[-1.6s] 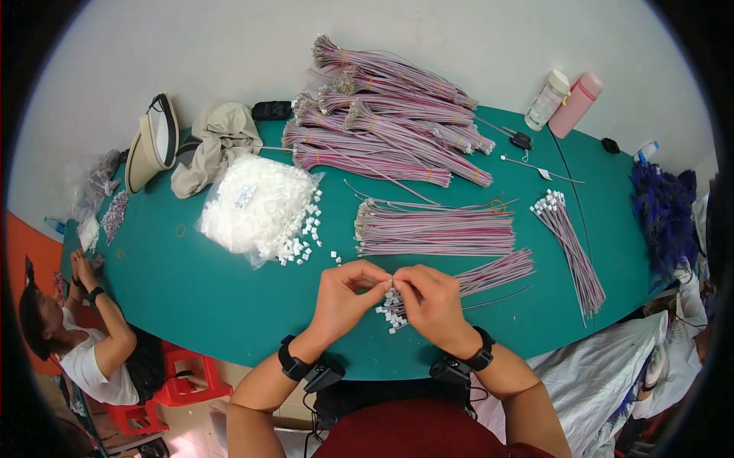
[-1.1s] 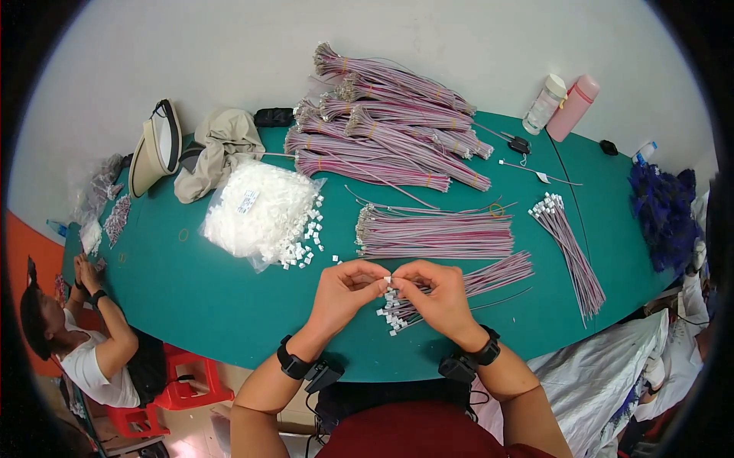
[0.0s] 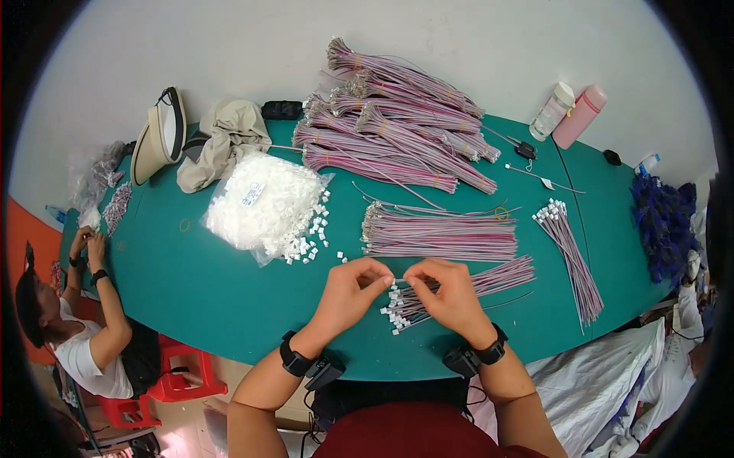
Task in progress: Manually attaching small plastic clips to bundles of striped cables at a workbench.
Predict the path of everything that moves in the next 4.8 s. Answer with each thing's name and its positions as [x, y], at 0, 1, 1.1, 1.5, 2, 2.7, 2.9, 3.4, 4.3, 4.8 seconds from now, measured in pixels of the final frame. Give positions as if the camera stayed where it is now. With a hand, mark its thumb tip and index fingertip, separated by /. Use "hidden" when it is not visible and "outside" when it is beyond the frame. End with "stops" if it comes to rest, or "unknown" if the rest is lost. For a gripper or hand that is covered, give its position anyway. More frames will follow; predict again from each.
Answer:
pink and grey striped cable: hidden [439, 256] [438, 256] [448, 268] [457, 269] [468, 273] stops
small white plastic clip: hidden hidden hidden hidden hidden [340, 254] [339, 255] [390, 273] stops
left hand: [390, 280]/[390, 278] [366, 251]/[362, 239] [370, 255]/[369, 243] [382, 268]/[385, 260] [390, 278]/[391, 276] [340, 251]/[338, 241] [335, 255]/[336, 245] [381, 270]/[392, 268] [386, 275]/[393, 268] [386, 276]/[390, 268]
right hand: [412, 279]/[412, 275] [439, 258]/[439, 251] [439, 260]/[440, 254] [413, 279]/[412, 268] [411, 279]/[412, 271] stops

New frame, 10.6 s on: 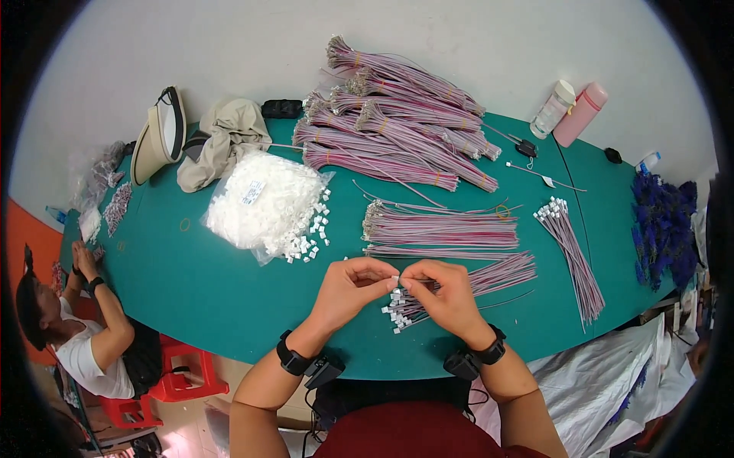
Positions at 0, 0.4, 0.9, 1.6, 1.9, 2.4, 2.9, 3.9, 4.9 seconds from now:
pink and grey striped cable: hidden hidden [438, 254] [425, 265] [427, 266] [453, 269] [468, 269] stops
pink and grey striped cable: hidden hidden hidden [423, 261] [424, 262] [437, 263] [440, 264] hidden hidden
left hand: [392, 286]/[394, 271] [393, 281]/[394, 274] [392, 289]/[393, 279] [370, 264]/[372, 256] [375, 265]/[375, 260] [390, 279]/[388, 273] [364, 258]/[360, 252] [384, 272]/[390, 264] [387, 277]/[387, 269]
right hand: [406, 283]/[405, 280] [408, 282]/[409, 277] [420, 260]/[421, 253] [428, 267]/[428, 262] [425, 265]/[426, 261] [404, 278]/[404, 272] [409, 272]/[412, 268] [409, 276]/[410, 274] [407, 281]/[408, 279]

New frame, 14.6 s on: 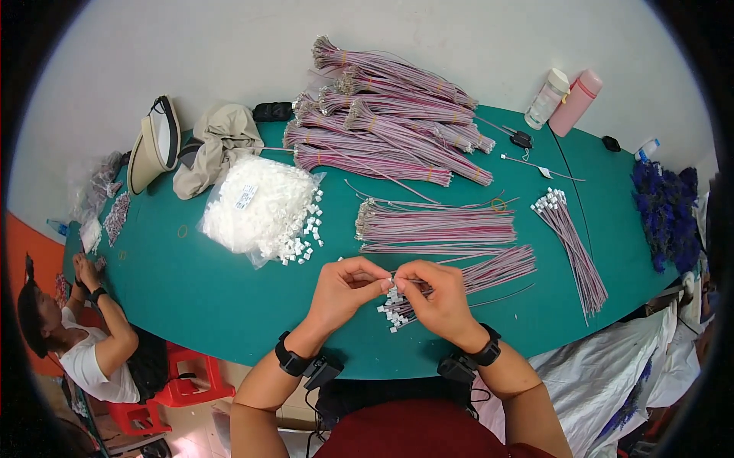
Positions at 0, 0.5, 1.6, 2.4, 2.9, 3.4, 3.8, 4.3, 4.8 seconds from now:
pink and grey striped cable: hidden hidden hidden [439, 263] [440, 265] [441, 265] [449, 263] [461, 266] [464, 269]
right hand: [400, 282]/[398, 279] [400, 282]/[398, 281] [402, 278]/[402, 274] [412, 286]/[417, 281] [412, 272]/[414, 267] [402, 277]/[402, 266] [404, 272]/[406, 266] [404, 279]/[401, 273] [401, 282]/[398, 275]

